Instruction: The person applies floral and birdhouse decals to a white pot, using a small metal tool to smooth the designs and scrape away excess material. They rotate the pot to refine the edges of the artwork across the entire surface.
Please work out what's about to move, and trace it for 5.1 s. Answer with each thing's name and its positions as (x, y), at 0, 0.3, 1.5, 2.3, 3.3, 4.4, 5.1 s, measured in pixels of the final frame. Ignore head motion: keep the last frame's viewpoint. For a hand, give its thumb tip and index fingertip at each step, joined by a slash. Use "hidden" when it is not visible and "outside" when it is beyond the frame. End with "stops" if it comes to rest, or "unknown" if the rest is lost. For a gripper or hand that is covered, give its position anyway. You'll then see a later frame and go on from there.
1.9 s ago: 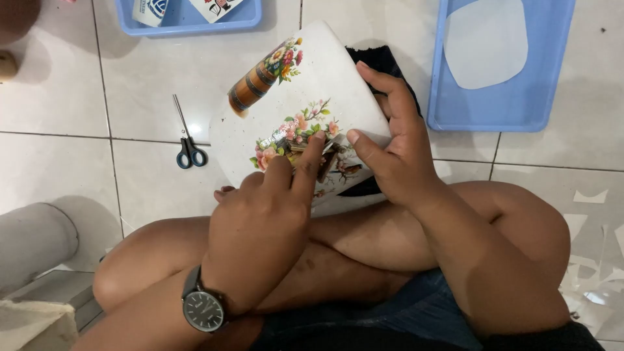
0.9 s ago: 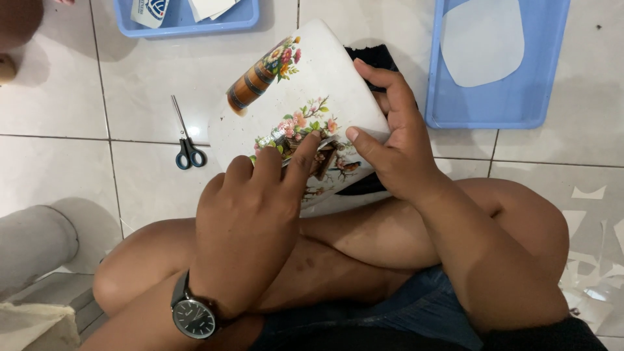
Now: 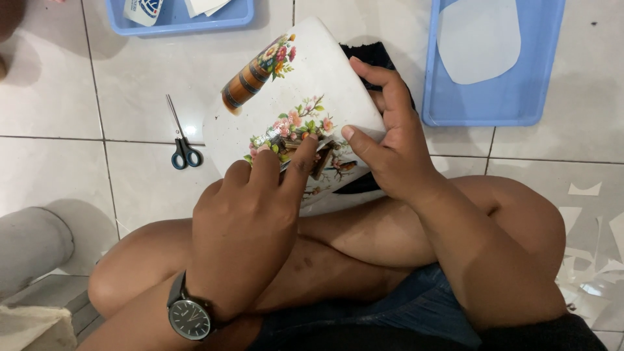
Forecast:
white pot with floral decals: (290, 111) (289, 110) (295, 140) (307, 134) (305, 134) (321, 116) (326, 119)
small metal craft knife: (319, 148) (321, 147) (283, 203) (327, 204) (325, 206) hidden (297, 184)
left hand: (277, 170)/(311, 135) (277, 168)/(313, 137) (252, 246)/(269, 204) (298, 247)/(320, 196) (293, 241)/(318, 197) (278, 224)/(279, 168) (285, 217)/(295, 176)
right hand: (346, 127)/(356, 69) (344, 127)/(356, 67) (343, 192)/(325, 155) (354, 189)/(356, 141) (375, 170)/(347, 125) (361, 193)/(299, 180) (348, 179)/(290, 186)

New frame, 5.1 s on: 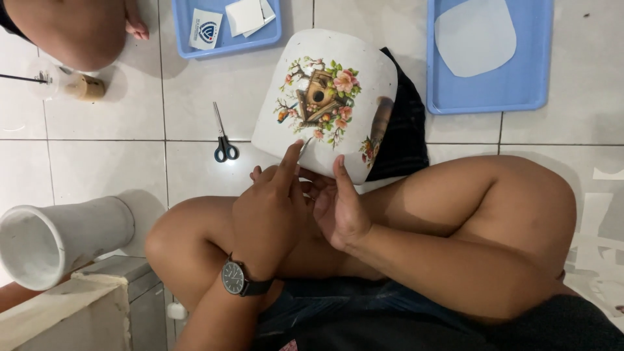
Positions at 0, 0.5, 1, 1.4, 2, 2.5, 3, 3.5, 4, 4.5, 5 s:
small metal craft knife: (302, 151) (304, 149) (304, 152) (311, 151) (310, 149) (312, 151) (309, 154) (335, 142) (330, 147) (335, 146) (335, 145)
left hand: (293, 178)/(300, 144) (295, 175)/(299, 142) (293, 182)/(297, 145) (301, 185)/(306, 143) (302, 179)/(301, 139) (296, 181)/(303, 139) (296, 173)/(304, 145) (312, 171)/(331, 130) (312, 176)/(324, 140) (311, 177)/(328, 137) (310, 173)/(329, 136)
right hand: (345, 151)/(300, 160) (341, 156)/(309, 169) (341, 151)/(310, 172) (342, 147)/(307, 167) (341, 149)/(310, 166) (342, 145)/(310, 161) (366, 139)/(342, 162) (356, 139)/(376, 107) (355, 142)/(366, 115) stops

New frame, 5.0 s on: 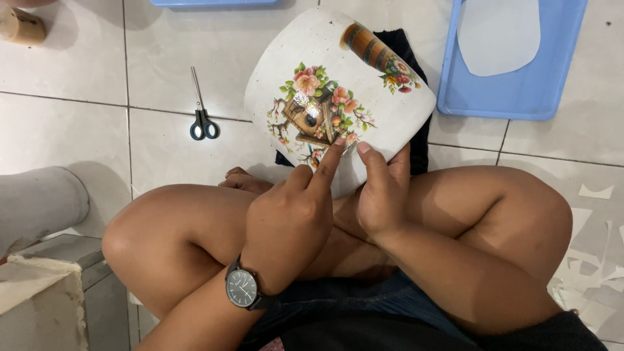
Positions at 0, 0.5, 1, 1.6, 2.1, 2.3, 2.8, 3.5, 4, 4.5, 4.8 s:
left hand: (312, 180)/(340, 140) (309, 184)/(337, 144) (312, 183)/(341, 146) (312, 180)/(342, 142) (315, 181)/(343, 144) (313, 178)/(344, 143) (313, 186)/(342, 145) (336, 187)/(341, 142) (339, 195)/(341, 145) (340, 196)/(344, 150) (331, 193)/(341, 146)
right hand: (364, 144)/(380, 110) (365, 144)/(381, 110) (378, 147)/(388, 103) (376, 147)/(384, 106) (372, 146)/(380, 108) (365, 147)/(379, 115) (384, 143)/(376, 109) (390, 138)/(356, 112) stops

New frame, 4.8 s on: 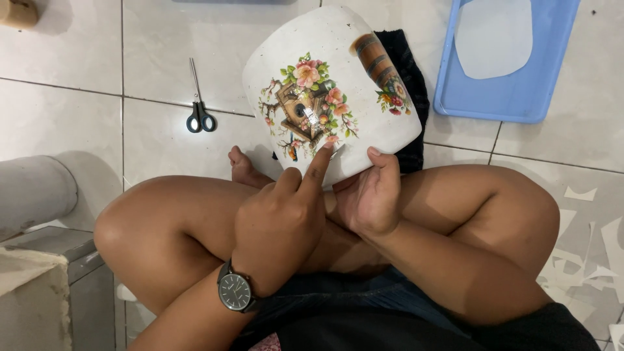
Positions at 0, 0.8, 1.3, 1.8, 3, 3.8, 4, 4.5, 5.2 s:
small metal craft knife: (333, 154) (338, 147) (339, 147) (337, 150) (340, 164) (314, 135) (320, 150) (315, 140) (325, 156)
left hand: (304, 185)/(327, 145) (307, 178)/(331, 137) (311, 180)/(333, 138) (308, 181)/(331, 139) (321, 171)/(344, 149) (269, 130)/(306, 123) (277, 145)/(319, 137) (267, 136)/(307, 128) (285, 150)/(327, 144)
right hand: (372, 150)/(355, 117) (370, 151)/(349, 120) (370, 151)/(350, 119) (370, 150)/(352, 120) (368, 165)/(374, 125) (356, 165)/(367, 126) (349, 166)/(368, 128) (346, 153)/(361, 115) (353, 165)/(370, 122)

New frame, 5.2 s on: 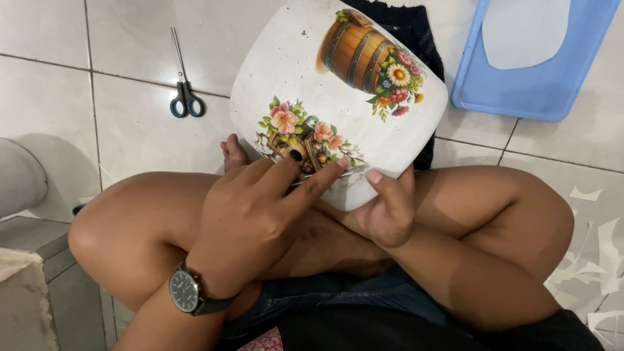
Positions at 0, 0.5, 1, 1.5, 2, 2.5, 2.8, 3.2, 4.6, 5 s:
white pot with floral decals: (337, 99) (337, 100) (338, 100) (336, 101) (336, 101) (335, 102) (336, 101) (334, 102) (331, 103) (327, 109)
small metal craft knife: (341, 175) (346, 174) (345, 173) (345, 172) (339, 173) (340, 173) (341, 177) (345, 180) (310, 171) (302, 180)
left hand: (293, 179)/(340, 160) (301, 183)/(345, 160) (303, 184)/(343, 161) (306, 182)/(342, 158) (312, 180)/(333, 162) (311, 181)/(330, 163) (311, 185)/(335, 166) (323, 193)/(341, 169) (293, 181)/(299, 160) (290, 190)/(291, 175)
right hand: (374, 172)/(380, 116) (367, 172)/(378, 112) (369, 173)/(375, 114) (369, 173)/(375, 110) (373, 169)/(389, 115) (373, 170)/(385, 113) (374, 167)/(387, 111) (382, 170)/(389, 113) (363, 164)/(380, 107) (353, 161)/(379, 112)

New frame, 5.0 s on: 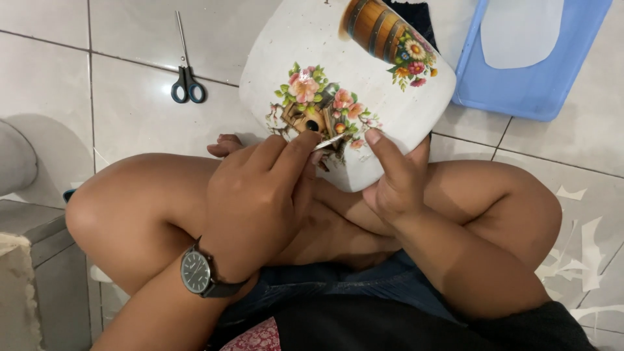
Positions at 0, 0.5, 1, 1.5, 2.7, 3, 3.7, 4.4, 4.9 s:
white pot with floral decals: (346, 82) (340, 102) (336, 128) (332, 152) (318, 149) (321, 138) (322, 127) (322, 136) (326, 129)
small metal craft knife: (326, 143) (288, 132) (197, 99) (178, 99) (198, 91) (203, 79) (203, 64) (208, 70) (214, 73)
left hand: (313, 152)/(315, 138) (307, 141)/(300, 125) (220, 118)/(228, 112) (202, 120)/(214, 119) (226, 106)/(182, 132) (231, 90)/(210, 131) (221, 78)/(210, 115) (229, 102)/(232, 85) (236, 111)/(239, 76)
right hand: (372, 132)/(395, 89) (423, 132)/(397, 80) (360, 173)/(400, 168) (380, 169)/(386, 166) (477, 99)/(480, 82) (493, 99)/(491, 86) (486, 98)/(480, 101) (475, 84)/(473, 74) (473, 82)/(472, 74)

